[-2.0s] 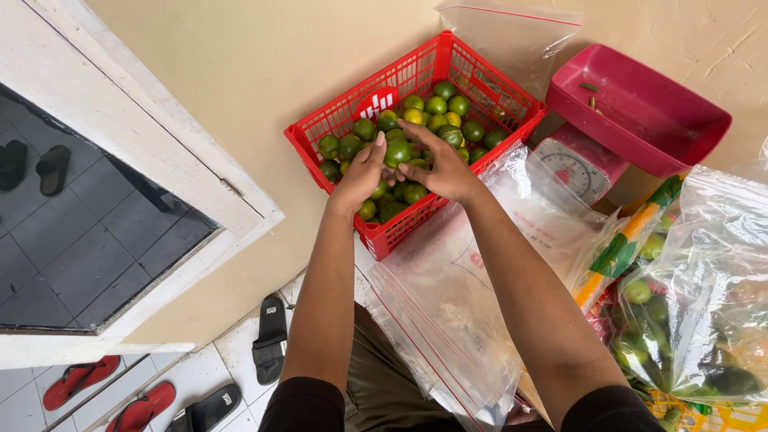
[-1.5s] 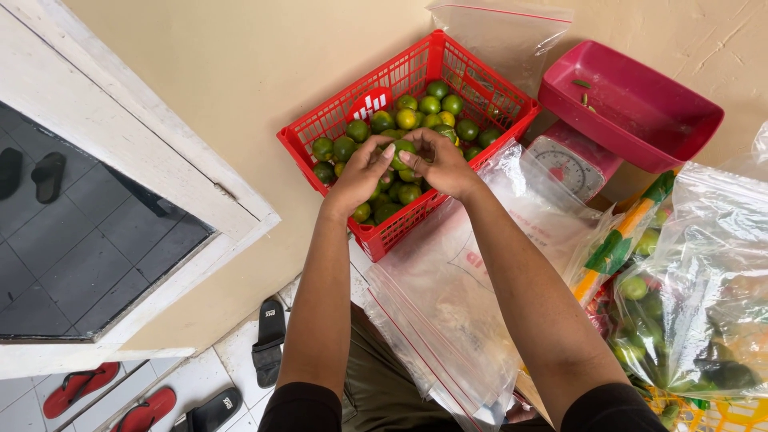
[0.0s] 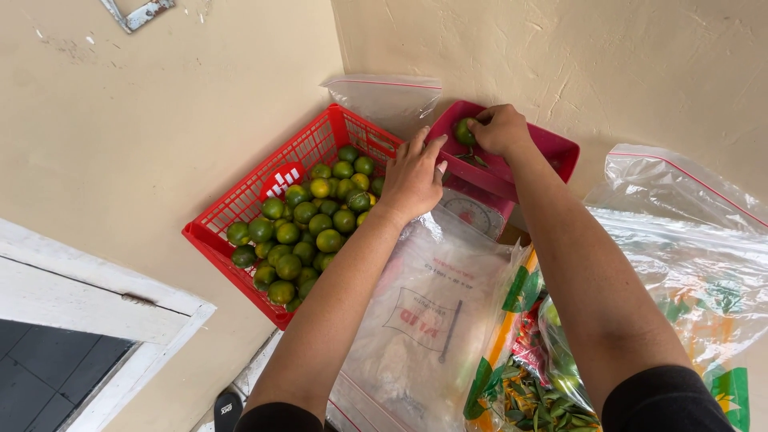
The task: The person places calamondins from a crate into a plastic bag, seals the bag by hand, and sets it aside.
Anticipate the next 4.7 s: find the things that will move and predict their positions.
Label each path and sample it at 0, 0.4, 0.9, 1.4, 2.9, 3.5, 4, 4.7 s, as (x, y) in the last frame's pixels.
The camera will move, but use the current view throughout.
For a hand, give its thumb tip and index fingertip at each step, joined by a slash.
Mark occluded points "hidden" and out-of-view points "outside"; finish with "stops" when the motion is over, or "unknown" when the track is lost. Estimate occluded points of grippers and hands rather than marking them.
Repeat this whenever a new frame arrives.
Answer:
green calamondin: (466, 131) (468, 112) stops
yellow-green calamondin: hidden hidden hidden hidden (325, 192) (328, 184) (422, 118) (468, 121)
left hand: (442, 165)/(444, 140) (418, 172)/(434, 139) (294, 218)/(295, 200) (315, 243)/(294, 220) (257, 187)/(288, 195) (300, 214)/(290, 209) (370, 166)/(372, 140) (427, 159)/(450, 121)
right hand: (470, 122)/(479, 119) (479, 104)/(478, 104) (334, 198)/(316, 185) (319, 220)/(318, 205) (315, 196)/(320, 183) (315, 189)/(322, 177) (425, 107)/(419, 98) (468, 134)/(473, 108)

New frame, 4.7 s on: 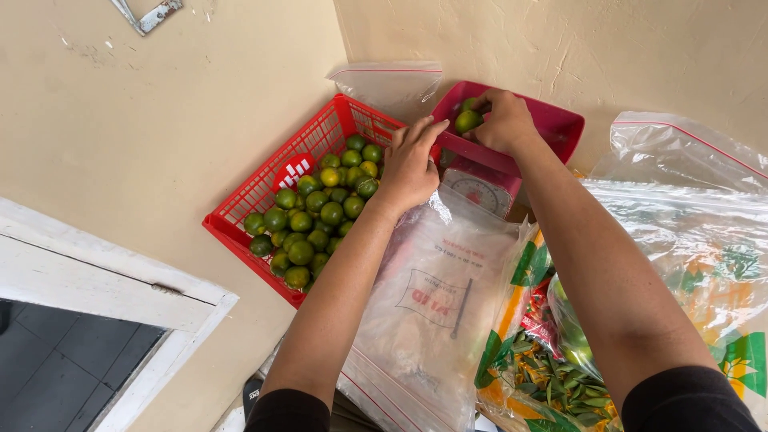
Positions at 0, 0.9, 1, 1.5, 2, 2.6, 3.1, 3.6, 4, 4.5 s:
yellow-green calamondin: (468, 121) (451, 131) stops
light green calamondin: hidden hidden hidden hidden (306, 215) (286, 198) (285, 200) (286, 200) hidden hidden
yellow-green calamondin: hidden hidden hidden hidden (321, 202) (320, 188) (320, 190) (318, 192) (293, 200) (292, 199)
left hand: (426, 165)/(447, 124) (317, 169)/(303, 142) (292, 186)/(278, 164) (311, 232)/(309, 206) (309, 223)/(304, 206) (272, 194)/(286, 180) (286, 196)/(286, 181) (293, 195)/(285, 190) (277, 192)/(290, 189) (276, 192)/(289, 187)
right hand: (469, 135)/(473, 107) (428, 81)/(433, 87) (380, 108)/(386, 108) (347, 223)/(327, 205) (321, 220)/(321, 193) (310, 187)/(309, 172) (309, 192)/(315, 178) (311, 198)/(322, 178) (327, 209)/(306, 182) (333, 222)/(325, 195)

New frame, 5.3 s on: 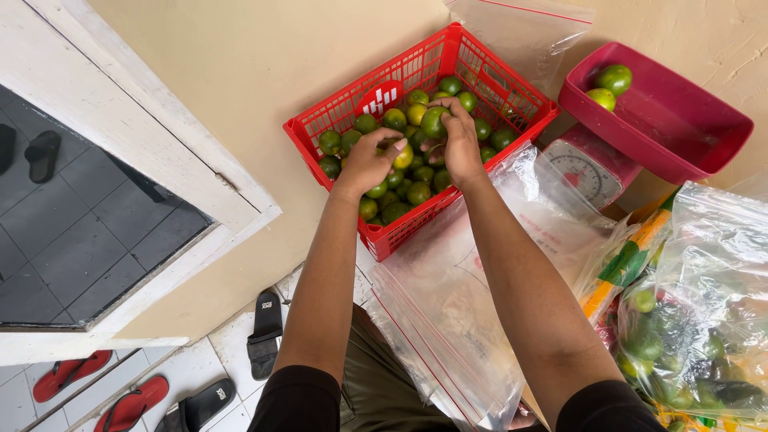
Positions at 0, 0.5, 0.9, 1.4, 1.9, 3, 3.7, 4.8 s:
green calamondin: (436, 121) (407, 136) (407, 129) (465, 103) (638, 86) hidden (614, 85) (614, 85)
left hand: (402, 143)/(404, 137) (400, 131)/(403, 132) (405, 136)/(403, 118) (446, 112)/(446, 97) (604, 120)/(613, 98) (477, 116)/(502, 83) (386, 169)/(385, 154) (367, 113)/(380, 98)
right hand: (449, 114)/(428, 105) (401, 152)/(409, 121) (408, 126)/(407, 112) (454, 111)/(464, 86) (631, 78)/(649, 77) (612, 35)/(607, 30) (410, 170)/(386, 130) (402, 111)/(394, 104)

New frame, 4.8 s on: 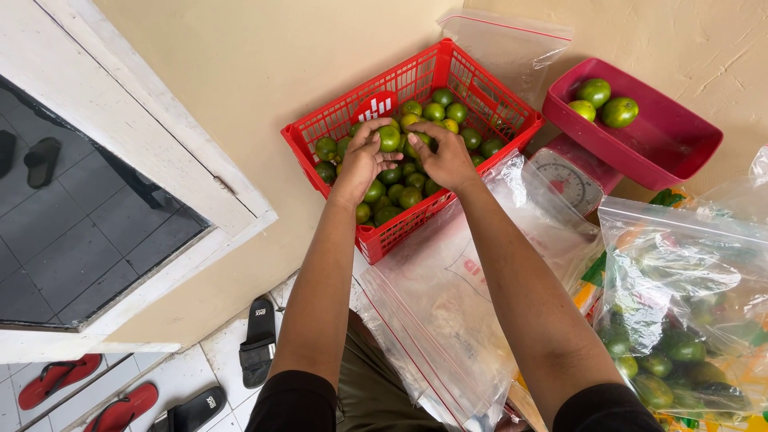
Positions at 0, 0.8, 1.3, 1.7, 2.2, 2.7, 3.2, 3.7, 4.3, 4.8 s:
yellowish calamondin: (416, 143) (422, 139) (419, 142) (422, 142) (413, 144) (381, 143) (383, 141) (394, 142) (391, 155) hidden
light green calamondin: hidden hidden hidden hidden hidden hidden (410, 155) (423, 148) (426, 140) (422, 137)
left hand: (376, 132)/(389, 118) (375, 131)/(388, 126) (376, 128)/(389, 126) (375, 131)/(390, 134) (404, 137)/(401, 132) (379, 128)/(380, 127) (369, 126)/(385, 119) (387, 133)/(396, 122) (387, 148)/(382, 141) (405, 134)/(409, 130)
right hand: (411, 132)/(404, 125) (418, 138)/(413, 124) (412, 144)/(418, 122) (413, 143)/(417, 130) (406, 153)/(416, 133) (401, 211)/(413, 187) (419, 143)/(404, 142) (428, 112)/(415, 141) (412, 126)/(418, 134) (416, 145)/(420, 125)

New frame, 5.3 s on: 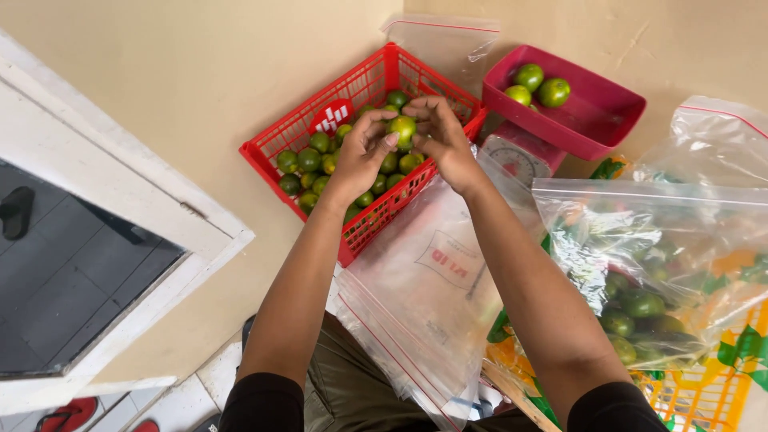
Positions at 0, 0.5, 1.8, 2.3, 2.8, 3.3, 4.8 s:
light green calamondin: (401, 130) (541, 80) (542, 111) stops
green and yellow calamondin: hidden hidden hidden (347, 163) (327, 148) (339, 144) (314, 144)
left hand: (395, 133)/(397, 116) (524, 110)/(527, 74) (310, 150)/(317, 135) (345, 180)/(350, 148) (337, 151)/(319, 132) (352, 155)/(343, 126) (328, 143)/(309, 131)
right hand: (413, 137)/(412, 107) (529, 84)/(543, 65) (431, 85)/(429, 85) (387, 182)/(380, 159) (354, 151)/(360, 132) (361, 159)/(366, 129) (378, 148)/(378, 116)

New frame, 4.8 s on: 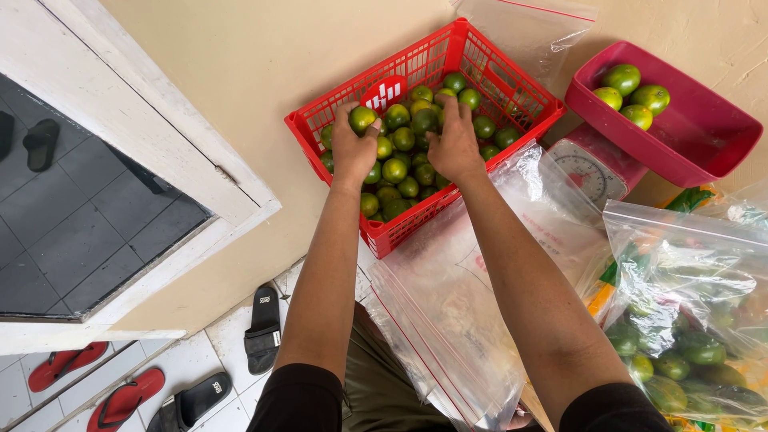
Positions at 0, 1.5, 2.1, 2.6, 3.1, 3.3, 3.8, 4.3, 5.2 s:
green and yellow calamondin: (362, 119) (374, 126) (375, 127) (384, 133) (387, 131) (387, 131) (392, 130) (406, 130) (683, 80)
left hand: (379, 121)/(359, 104) (387, 123)/(378, 111) (385, 126)/(378, 111) (390, 128)/(382, 120) (391, 123)/(389, 111) (394, 125)/(393, 111) (391, 116)/(387, 113) (393, 124)/(401, 111) (589, 136)/(629, 99)
right hand: (433, 133)/(439, 98) (420, 162)/(422, 158) (426, 170)/(408, 140) (423, 112)/(422, 116) (440, 102)/(417, 117) (444, 102)/(418, 105) (413, 144)/(408, 120) (405, 133)/(409, 118) (675, 77)/(706, 72)

